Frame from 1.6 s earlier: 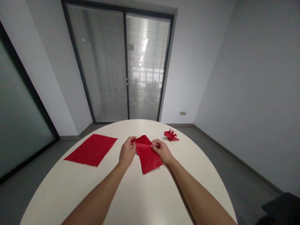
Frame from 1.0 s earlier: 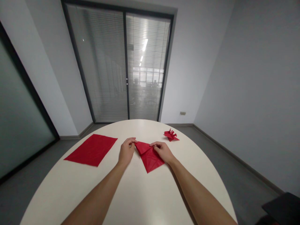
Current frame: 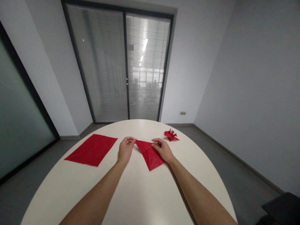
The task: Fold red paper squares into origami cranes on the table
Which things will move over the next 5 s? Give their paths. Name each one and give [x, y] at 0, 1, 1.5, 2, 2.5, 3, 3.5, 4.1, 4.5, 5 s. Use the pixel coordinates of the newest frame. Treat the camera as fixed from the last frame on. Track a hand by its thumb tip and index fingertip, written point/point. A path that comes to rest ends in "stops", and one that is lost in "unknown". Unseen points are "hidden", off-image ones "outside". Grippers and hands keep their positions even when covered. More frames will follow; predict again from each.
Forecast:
red origami paper: [150, 154] [146, 147] [145, 146] [144, 149] [145, 149] [145, 148] [144, 148] [144, 149] [144, 149] [146, 152]
left hand: [136, 139]/[133, 139] [137, 143]/[139, 141] [135, 148]/[140, 147] [138, 149]/[143, 146] [139, 152]/[144, 147] [142, 149]/[145, 146] [142, 150]/[144, 145] [139, 150]/[143, 148] [142, 151]/[145, 149] [143, 152]/[147, 150]
right hand: [152, 144]/[152, 141] [150, 146]/[150, 142] [155, 150]/[149, 146] [152, 156]/[145, 154] [151, 150]/[148, 146] [153, 149]/[148, 143] [149, 151]/[145, 150] [149, 151]/[146, 153] [149, 155]/[144, 152] [149, 156]/[146, 152]

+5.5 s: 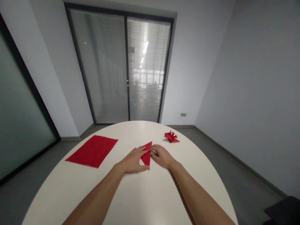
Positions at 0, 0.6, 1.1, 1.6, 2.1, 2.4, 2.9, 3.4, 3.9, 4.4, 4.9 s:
red origami paper: [146, 155] [146, 155] [146, 151] [146, 150] [147, 150] [147, 149] [147, 149] [147, 149] [146, 149] stops
left hand: [148, 168]/[150, 150] [150, 163]/[149, 152] [143, 157]/[148, 150] [145, 154]/[148, 149] [144, 152]/[148, 148] [143, 152]/[148, 148] [142, 152]/[147, 146] [140, 149]/[145, 145] [140, 149]/[145, 145] [138, 146]/[142, 143] [136, 148]/[140, 143]
right hand: [152, 154]/[148, 152] [154, 154]/[148, 151] [153, 152]/[151, 148] [153, 149]/[152, 149] [153, 148]/[151, 149] [153, 147]/[152, 148] [152, 147]/[152, 147] [153, 149]/[151, 146] [153, 147]/[151, 144] [153, 148]/[154, 135] [154, 152]/[146, 148]

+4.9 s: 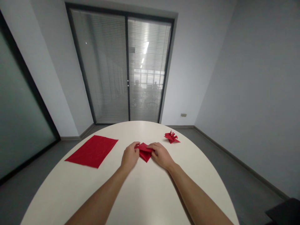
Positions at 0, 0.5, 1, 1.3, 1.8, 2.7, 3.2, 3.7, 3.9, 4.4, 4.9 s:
left hand: [136, 149]/[140, 143] [144, 154]/[145, 147] [143, 155]/[147, 151] [142, 155]/[143, 147] [141, 153]/[143, 148] [140, 153]/[142, 150] [141, 152]/[142, 153] [140, 151]/[142, 152] [140, 152]/[143, 152] [140, 153]/[144, 152] [145, 152]/[146, 153]
right hand: [154, 152]/[146, 148] [154, 155]/[145, 152] [150, 157]/[145, 149] [150, 155]/[148, 146] [153, 150]/[150, 148] [150, 154]/[148, 148] [151, 150]/[149, 147] [153, 147]/[151, 142] [154, 147]/[152, 141] [152, 153]/[148, 152] [150, 154]/[147, 151]

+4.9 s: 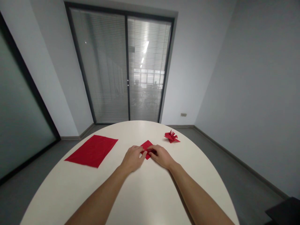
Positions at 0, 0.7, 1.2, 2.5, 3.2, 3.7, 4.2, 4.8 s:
left hand: [145, 152]/[146, 153] [141, 152]/[143, 150] [141, 153]/[146, 153] [143, 154]/[145, 148] [144, 155]/[145, 149] [145, 159]/[150, 151] [143, 163]/[150, 151] [144, 164]/[152, 153]
right hand: [151, 154]/[147, 151] [153, 151]/[150, 147] [152, 152]/[149, 152] [156, 150]/[151, 148] [155, 151]/[149, 149] stops

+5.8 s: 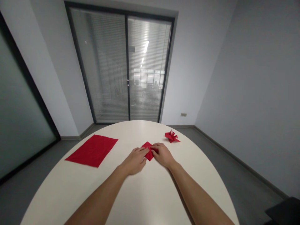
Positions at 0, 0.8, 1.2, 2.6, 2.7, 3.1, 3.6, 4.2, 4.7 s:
left hand: [145, 159]/[152, 152] [146, 157]/[148, 150] [146, 158]/[148, 148] [146, 153]/[146, 149] [146, 152]/[146, 151] [142, 154]/[146, 150] [141, 150]/[143, 150] [141, 149]/[141, 149] [144, 152]/[143, 152]
right hand: [153, 150]/[150, 148] [150, 159]/[147, 149] [151, 153]/[148, 147] [150, 152]/[149, 148] [150, 153]/[149, 149] [154, 151]/[150, 148] [155, 151]/[153, 150] [152, 148]/[154, 150] [151, 149]/[154, 150]

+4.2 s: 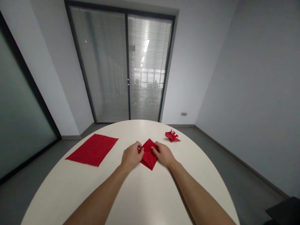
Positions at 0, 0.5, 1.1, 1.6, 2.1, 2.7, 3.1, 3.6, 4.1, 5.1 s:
red origami paper: [149, 154] [149, 156] [149, 157] [148, 157] [148, 159] [145, 155] [143, 153] [145, 149] stops
left hand: [141, 148]/[141, 148] [144, 151]/[143, 152] [142, 150]/[144, 149] [143, 151]/[144, 149] [143, 153]/[146, 147] [140, 150]/[140, 146] [138, 149]/[135, 145] [145, 154]/[144, 146] [146, 153]/[145, 147] [140, 149]/[142, 149]
right hand: [152, 147]/[154, 150] [151, 148]/[154, 149] [150, 148]/[152, 149] [151, 151]/[148, 149] [150, 154]/[147, 150] [149, 154]/[145, 153] [146, 160]/[142, 153] [151, 152]/[146, 150] [149, 153]/[144, 152] [151, 148]/[150, 150]

